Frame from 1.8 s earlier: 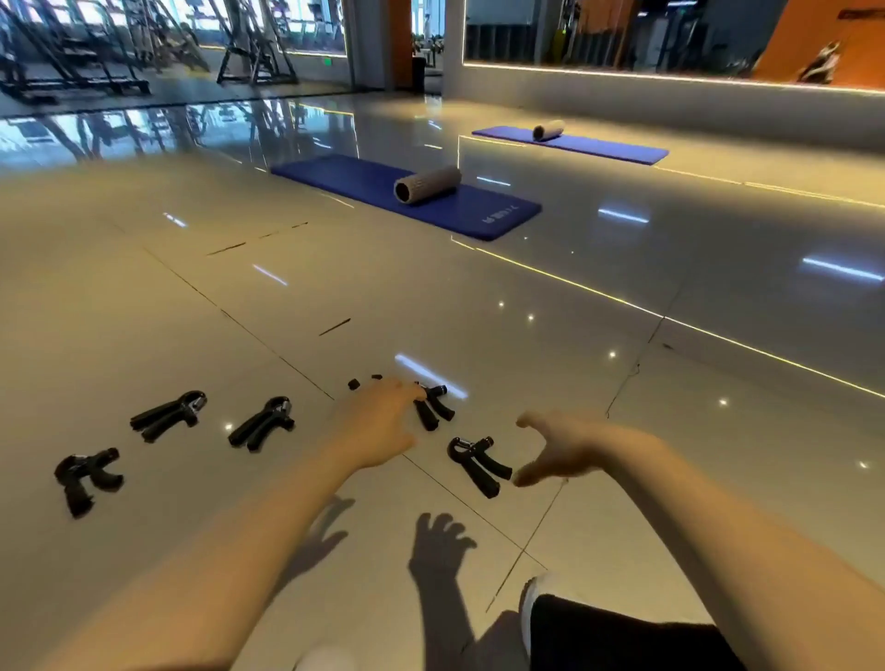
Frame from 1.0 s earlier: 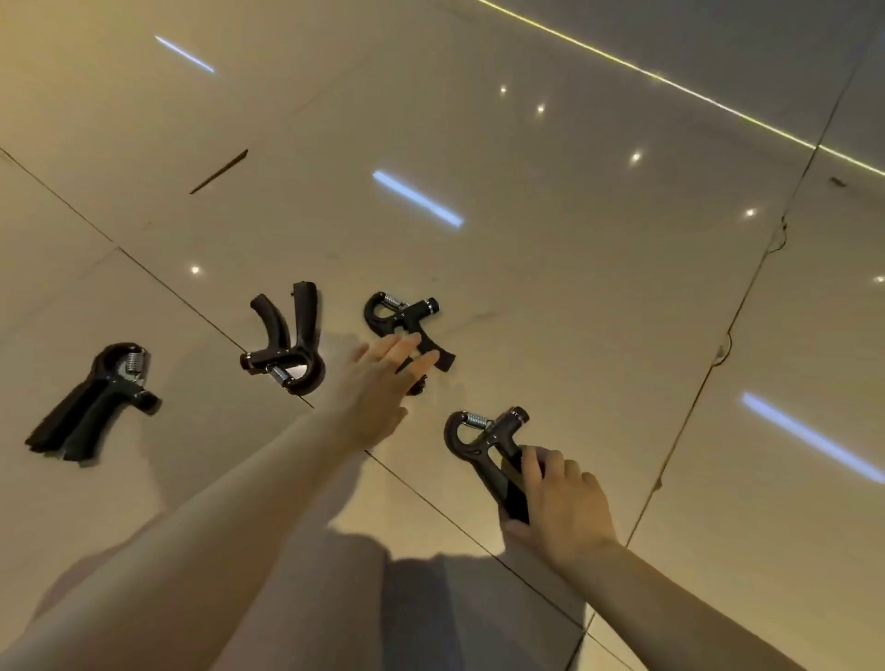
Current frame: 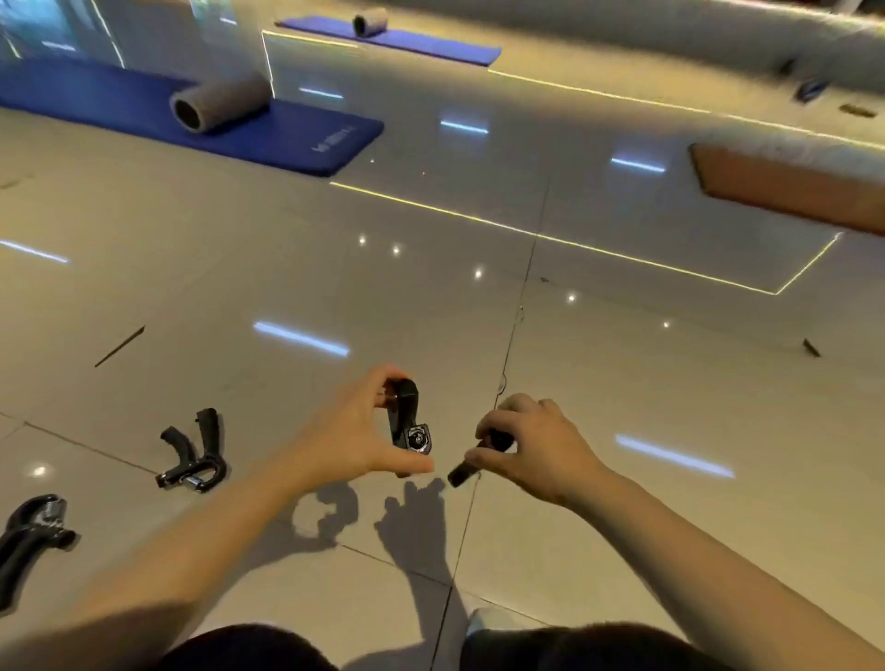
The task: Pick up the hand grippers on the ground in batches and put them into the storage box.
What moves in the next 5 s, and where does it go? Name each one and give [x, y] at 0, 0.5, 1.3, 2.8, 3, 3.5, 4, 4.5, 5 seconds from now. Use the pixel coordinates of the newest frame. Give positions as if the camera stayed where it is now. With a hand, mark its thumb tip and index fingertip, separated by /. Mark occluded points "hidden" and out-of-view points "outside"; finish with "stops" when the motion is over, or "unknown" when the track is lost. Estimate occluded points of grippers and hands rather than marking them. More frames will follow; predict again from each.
black hand gripper: [481, 451] outside hidden hidden hidden hidden hidden hidden outside
black hand gripper: [407, 419] outside hidden hidden hidden hidden hidden hidden hidden
right hand: [463, 448]/[472, 430] outside unknown

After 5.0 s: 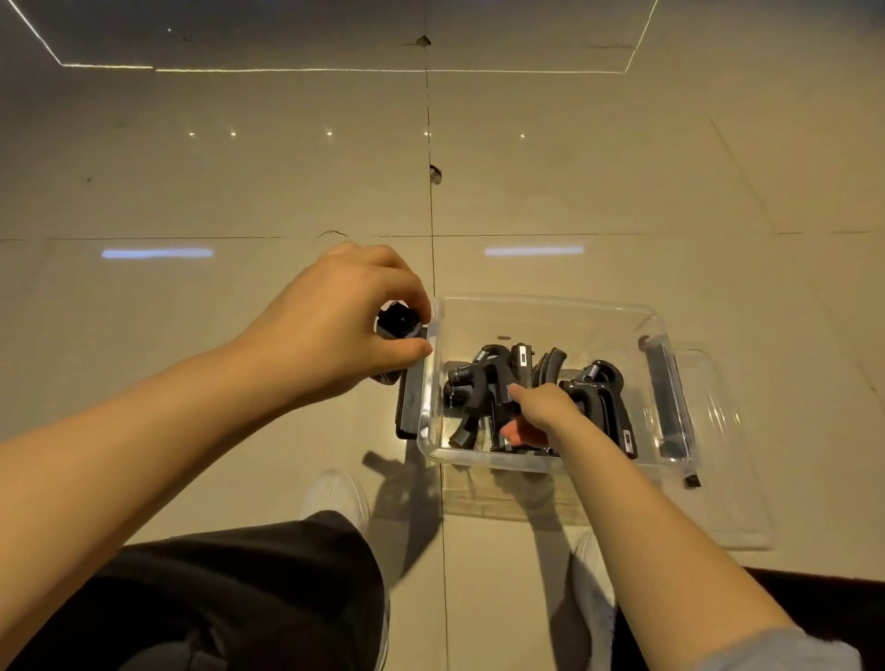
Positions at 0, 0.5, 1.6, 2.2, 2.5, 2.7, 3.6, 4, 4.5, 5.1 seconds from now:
black hand gripper: [396, 336] [406, 341] [703, 278] [721, 321] [705, 338] [675, 372] [599, 395] [599, 397] [648, 483] hidden
left hand: [435, 343]/[430, 321] [449, 342]/[446, 319] [730, 212]/[698, 171] [705, 431]/[719, 435] [566, 451]/[589, 338] [527, 407]/[491, 316] [505, 425]/[471, 396] [509, 430]/[472, 405] [451, 440]/[460, 368] unknown
right hand: [509, 386]/[517, 411] [496, 426]/[514, 402] [781, 244]/[734, 234] [680, 290]/[651, 331] [674, 362]/[711, 333] [660, 389]/[682, 335] [587, 397]/[620, 373] [592, 417]/[607, 394] [602, 404]/[568, 363] unknown

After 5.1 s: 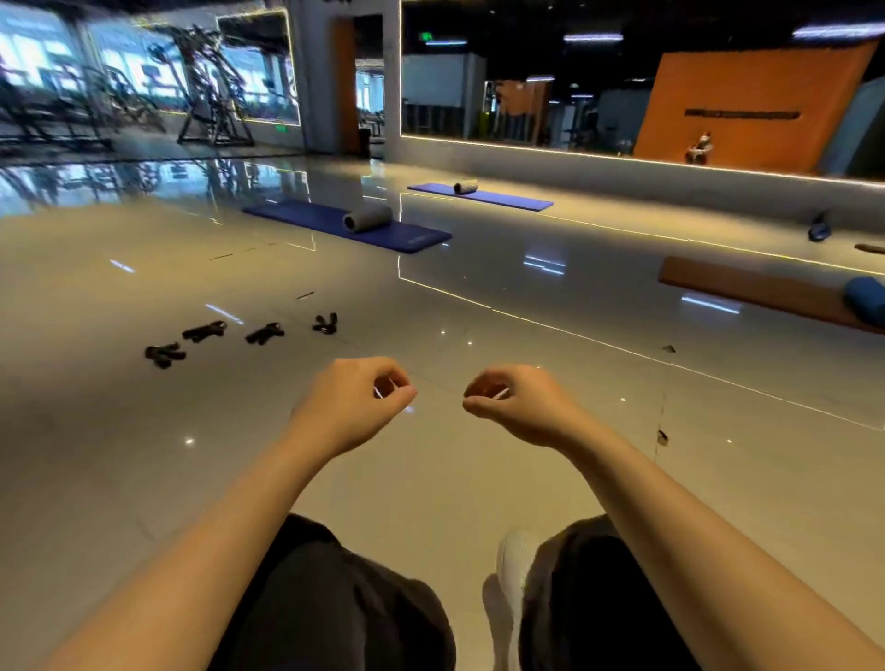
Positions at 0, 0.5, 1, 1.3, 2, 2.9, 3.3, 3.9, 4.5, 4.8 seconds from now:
black hand gripper: [325, 325] [325, 325] [325, 325] [325, 325] [325, 325] [325, 323] [324, 348] [329, 357] [334, 302] [347, 255]
black hand gripper: [265, 333] [265, 333] [265, 333] [265, 333] [265, 333] [265, 333] [273, 341] [277, 343] [289, 301] [304, 252]
left hand: [415, 387]/[411, 391] [315, 359]/[310, 347] [264, 325]/[256, 318] [298, 292]/[288, 279] [266, 282]/[258, 270] [269, 344]/[267, 338] [272, 353]/[274, 347] [274, 348]/[264, 337] [293, 292]/[290, 282] [310, 240]/[305, 228]
right hand: [461, 397]/[463, 396] [356, 340]/[352, 337] [361, 310]/[364, 294] [355, 298]/[349, 283] [329, 278]/[326, 272] [325, 338]/[318, 323] [324, 355]/[314, 348] [344, 346]/[327, 345] [327, 294]/[332, 296] [338, 235]/[345, 233]

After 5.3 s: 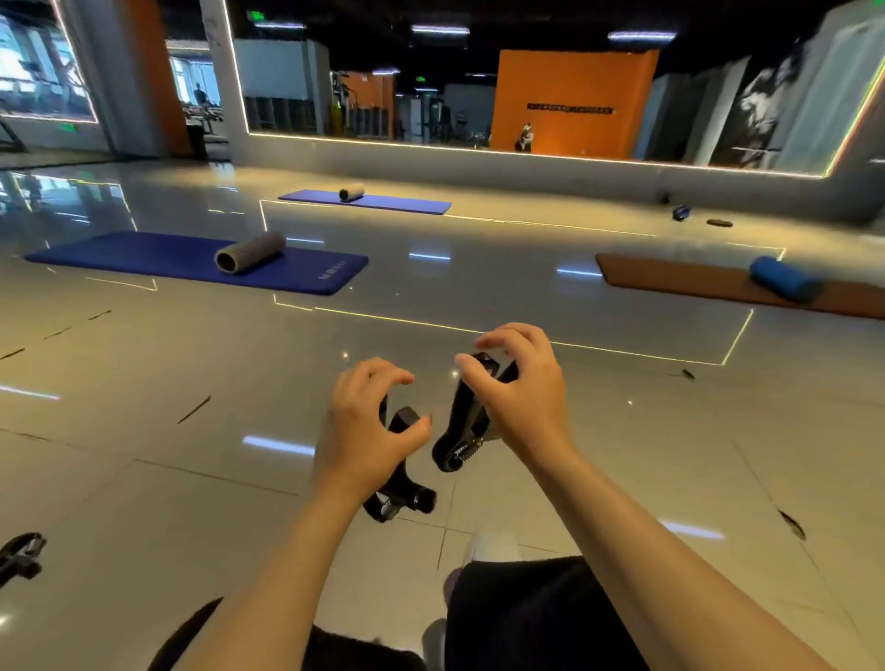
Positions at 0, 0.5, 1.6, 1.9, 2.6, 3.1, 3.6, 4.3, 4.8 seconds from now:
black hand gripper: [469, 415] [743, 583] hidden hidden hidden hidden hidden outside outside
black hand gripper: [396, 473] [604, 502] outside outside outside hidden hidden outside outside
left hand: [427, 417]/[417, 381] [655, 459]/[651, 449] unknown
right hand: [459, 356]/[471, 350] [729, 525]/[733, 528] unknown

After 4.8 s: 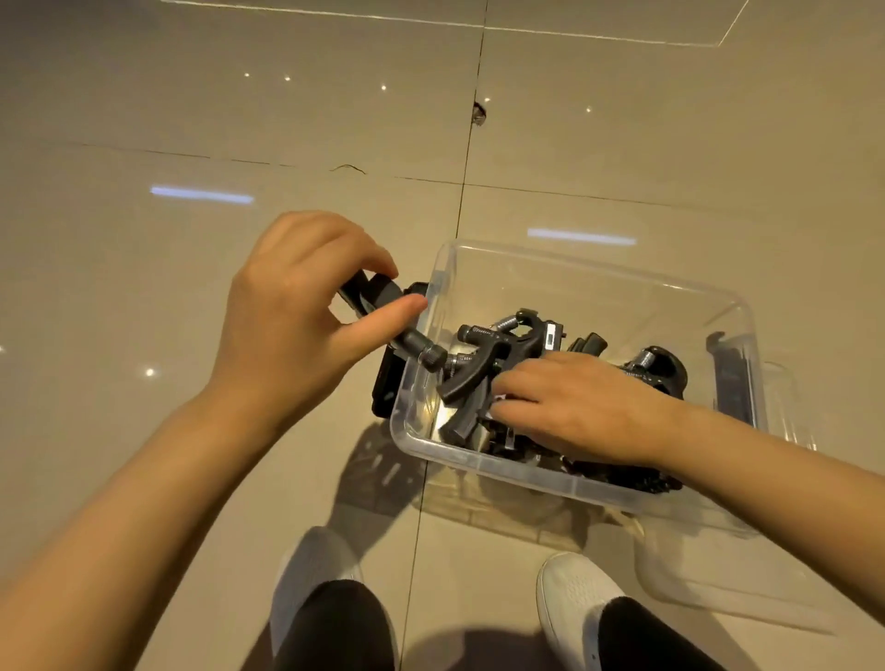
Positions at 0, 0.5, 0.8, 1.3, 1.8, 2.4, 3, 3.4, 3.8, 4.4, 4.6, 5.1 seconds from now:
black hand gripper: [495, 371] [517, 353] [517, 353] [517, 353] [517, 353] [515, 361] [505, 382] stops
black hand gripper: [387, 313] [558, 341] [603, 345] [612, 323] [572, 386] [572, 378] [560, 398] [568, 386] stops
left hand: [418, 286]/[380, 271] [578, 419]/[570, 423] [570, 420]/[561, 425] [563, 399]/[548, 349] [516, 394]/[517, 344] [511, 394]/[497, 348] [477, 399]/[470, 385] [463, 368]/[452, 328] [457, 365]/[453, 330] [501, 400]/[491, 374] [509, 410]/[502, 379] [505, 406]/[498, 381]
right hand: [517, 413]/[501, 409] [585, 323]/[540, 324] [612, 336]/[617, 294] [648, 306]/[653, 282] [612, 426]/[591, 410] [619, 414]/[593, 394] [595, 434]/[580, 399] [526, 402]/[519, 334] [520, 457]/[473, 351] [589, 423]/[578, 313] [589, 419]/[574, 322] [587, 426]/[575, 325]

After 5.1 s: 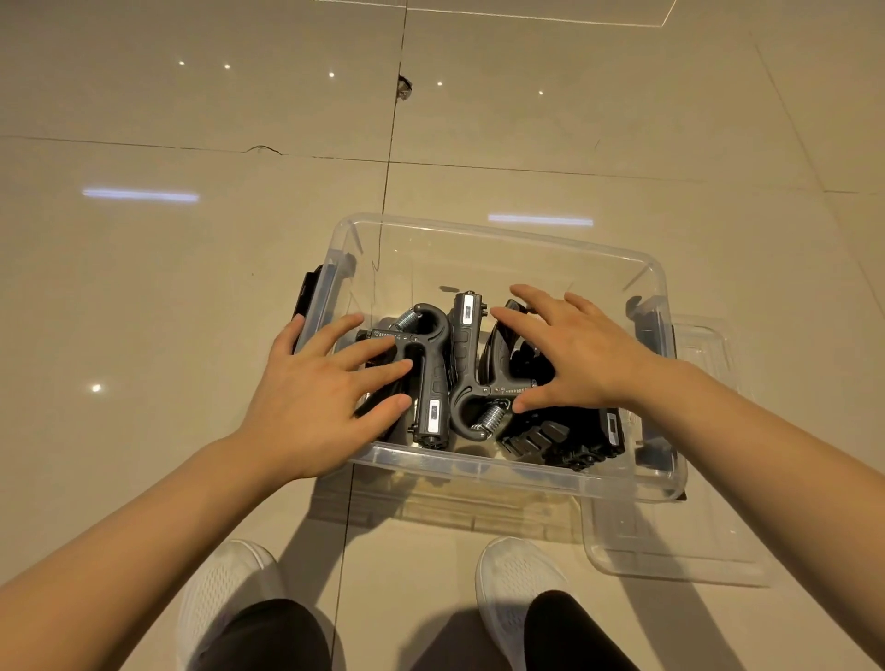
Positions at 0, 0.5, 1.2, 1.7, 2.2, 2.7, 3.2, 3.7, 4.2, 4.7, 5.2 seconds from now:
left hand: [407, 390]/[410, 364] [509, 265]/[479, 173] unknown
right hand: [507, 404]/[491, 299] outside/[871, 273] unknown

